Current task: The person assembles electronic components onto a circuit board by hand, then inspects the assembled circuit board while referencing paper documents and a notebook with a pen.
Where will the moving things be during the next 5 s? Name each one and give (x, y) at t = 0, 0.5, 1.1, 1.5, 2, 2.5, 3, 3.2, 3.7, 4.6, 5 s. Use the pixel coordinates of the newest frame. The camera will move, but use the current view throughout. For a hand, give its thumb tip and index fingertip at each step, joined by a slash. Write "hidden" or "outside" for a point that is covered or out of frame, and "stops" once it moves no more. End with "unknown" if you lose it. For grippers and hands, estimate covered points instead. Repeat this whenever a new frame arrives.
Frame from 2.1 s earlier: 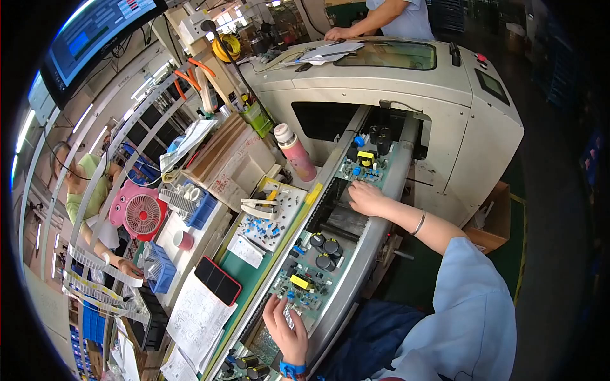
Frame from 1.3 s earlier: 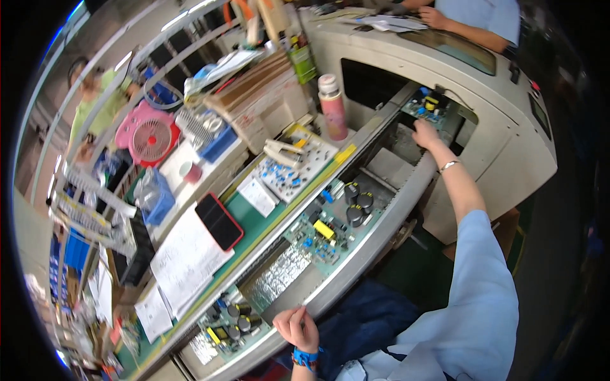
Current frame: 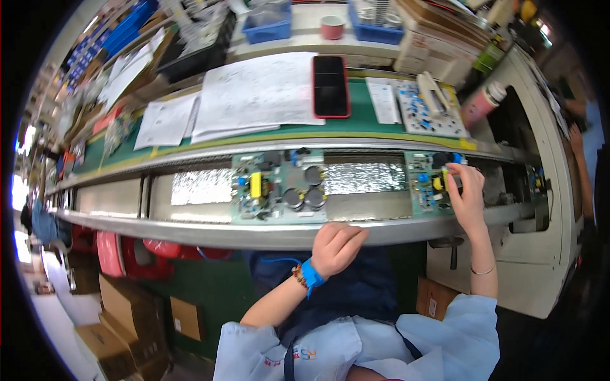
white printed report sheet: hidden (223, 46) (223, 46) (223, 46) (223, 46) (225, 46) (226, 45) (228, 44) (219, 98) (226, 258) (215, 274)
left hand: (358, 239)/(366, 230) (305, 216)/(308, 204) (267, 209)/(262, 194) (211, 124)/(200, 114) (217, 118)/(204, 108) (220, 117)/(211, 107) (220, 117)/(213, 108) (221, 117)/(214, 108) (169, 111)/(201, 90) (192, 271)/(193, 255) (190, 273)/(190, 265)
right hand: (451, 178)/(451, 167) (337, 211)/(335, 197) (359, 173)/(355, 164) (377, 159)/(375, 149) (309, 92)/(303, 77) (253, 89)/(248, 75) (256, 87)/(252, 72) (258, 86)/(254, 69) (291, 114)/(277, 100) (339, 231)/(323, 230) (289, 220)/(276, 193)

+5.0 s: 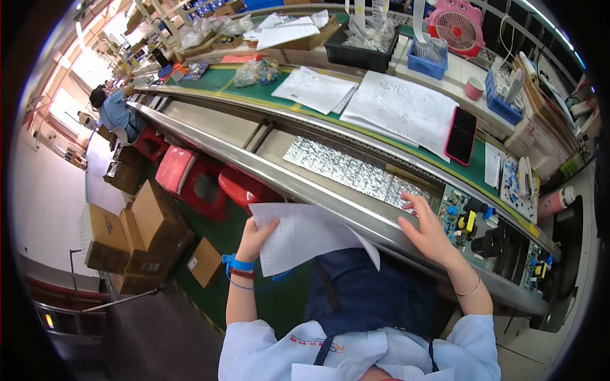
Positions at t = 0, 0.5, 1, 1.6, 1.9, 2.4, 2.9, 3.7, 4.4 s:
white printed report sheet: (310, 234) (353, 219) (366, 210) (373, 210) (363, 214) (346, 219) (316, 196) (240, 123) (239, 92)
left hand: (277, 222)/(279, 216) (295, 206)/(300, 197) (296, 206)/(299, 195) (301, 206)/(302, 194) (298, 210)/(300, 197) (282, 218)/(285, 206) (259, 206)/(263, 196) (213, 158)/(215, 155) (204, 131)/(204, 131)
right hand: (404, 222)/(405, 196) (449, 222)/(425, 204) (435, 220)/(431, 203) (442, 224)/(437, 207) (445, 220)/(441, 205) (436, 219)/(431, 204) (406, 192)/(398, 180) (311, 34)/(311, 30) (288, 41)/(289, 39)

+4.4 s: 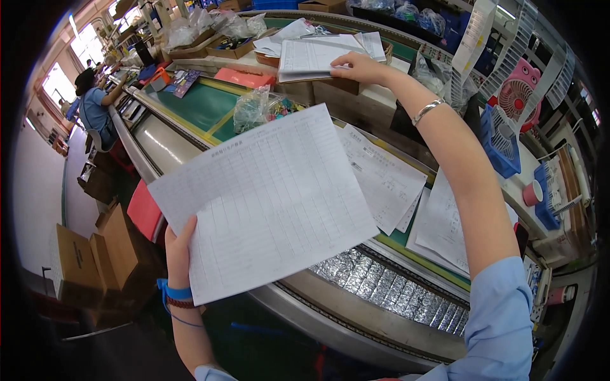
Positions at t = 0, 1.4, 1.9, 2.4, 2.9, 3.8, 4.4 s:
green circuit board with yellow transformer: (507, 366) (507, 366) (507, 366) (507, 366) (507, 366) (520, 355) (480, 339)
white printed report sheet: (265, 202) (331, 69) (305, 80) (426, 101) stops
stack of white printed forms: (315, 57) (337, 39) (335, 61) (435, 97) stops
left hand: (191, 218)/(192, 207) (259, 58)/(261, 60) (238, 63)/(238, 76) unknown
right hand: (332, 72)/(331, 67) (353, 11)/(354, 13) (359, 81)/(360, 75) outside/(443, 371) outside (521, 378)/(523, 372) (517, 348)/(523, 343)

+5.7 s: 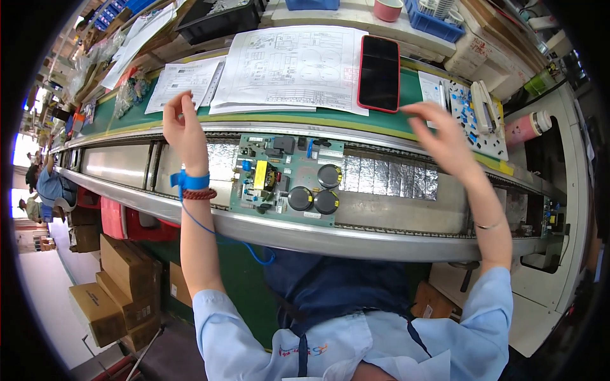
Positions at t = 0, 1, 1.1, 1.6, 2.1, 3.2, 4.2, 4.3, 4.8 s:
left hand: (187, 100)/(189, 94) (209, 106)/(213, 98) (209, 105)/(212, 98) (209, 106)/(214, 97) (209, 104)/(212, 94) (212, 104)/(215, 95) (215, 105)/(218, 99) stops
right hand: (418, 123)/(411, 112) (366, 189)/(372, 179) (368, 190)/(374, 176) (351, 211)/(339, 194) (347, 209)/(339, 204) (351, 225)/(336, 219) (389, 211)/(370, 204) (389, 210)/(370, 203) (418, 191)/(401, 181)

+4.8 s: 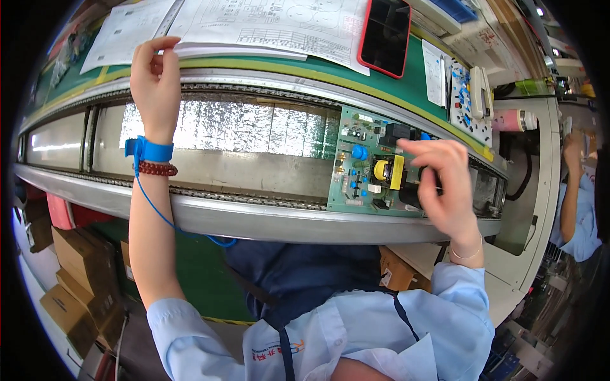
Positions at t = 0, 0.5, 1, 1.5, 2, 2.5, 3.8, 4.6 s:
green circuit board with yellow transformer: (389, 168) (381, 176) (376, 179) (375, 179) (377, 178) (383, 176) (434, 180) (434, 180)
left hand: (171, 51)/(179, 42) (165, 54)/(172, 47) (367, 120)/(378, 115) (362, 131)/(370, 122) (379, 143)/(401, 126) (382, 151)/(402, 131) (360, 126)/(391, 102) (368, 114)/(385, 97)
right hand: (430, 173)/(419, 163) (454, 165)/(446, 161) (447, 169)/(438, 166) (447, 170)/(439, 167) (447, 170)/(439, 166) (447, 170)/(440, 167) (452, 167)/(444, 147) (441, 156)/(462, 160)

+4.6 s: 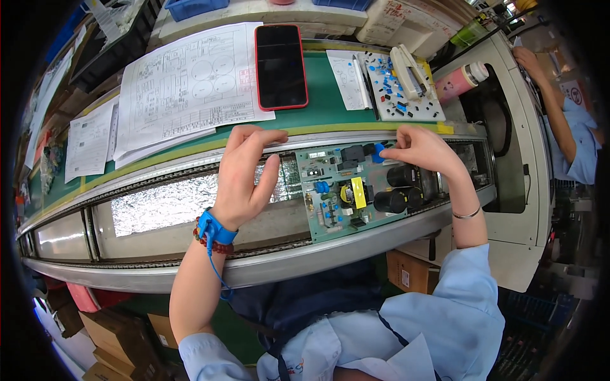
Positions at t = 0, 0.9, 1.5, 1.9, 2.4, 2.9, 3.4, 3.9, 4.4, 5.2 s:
green circuit board with yellow transformer: (360, 188) (360, 188) (360, 188) (360, 188) (360, 188) (440, 186) (461, 166) (470, 159) (478, 162) (498, 158)
left hand: (274, 159)/(282, 137) (263, 147)/(273, 140) (251, 139)/(262, 141) (250, 137)/(262, 138) (243, 133)/(255, 138) (234, 132)/(246, 137) (248, 135)/(250, 134) (254, 128)/(259, 133) (187, 120)/(207, 121) (125, 152)/(145, 136)
right hand: (389, 155)/(413, 149) (405, 164)/(425, 124) (370, 152)/(394, 105) (373, 138)/(385, 101) (311, 215)/(317, 172) (342, 195)/(354, 169) (413, 168)/(421, 153) (432, 155)/(439, 148) (444, 163)/(449, 157) (475, 156)/(479, 156)

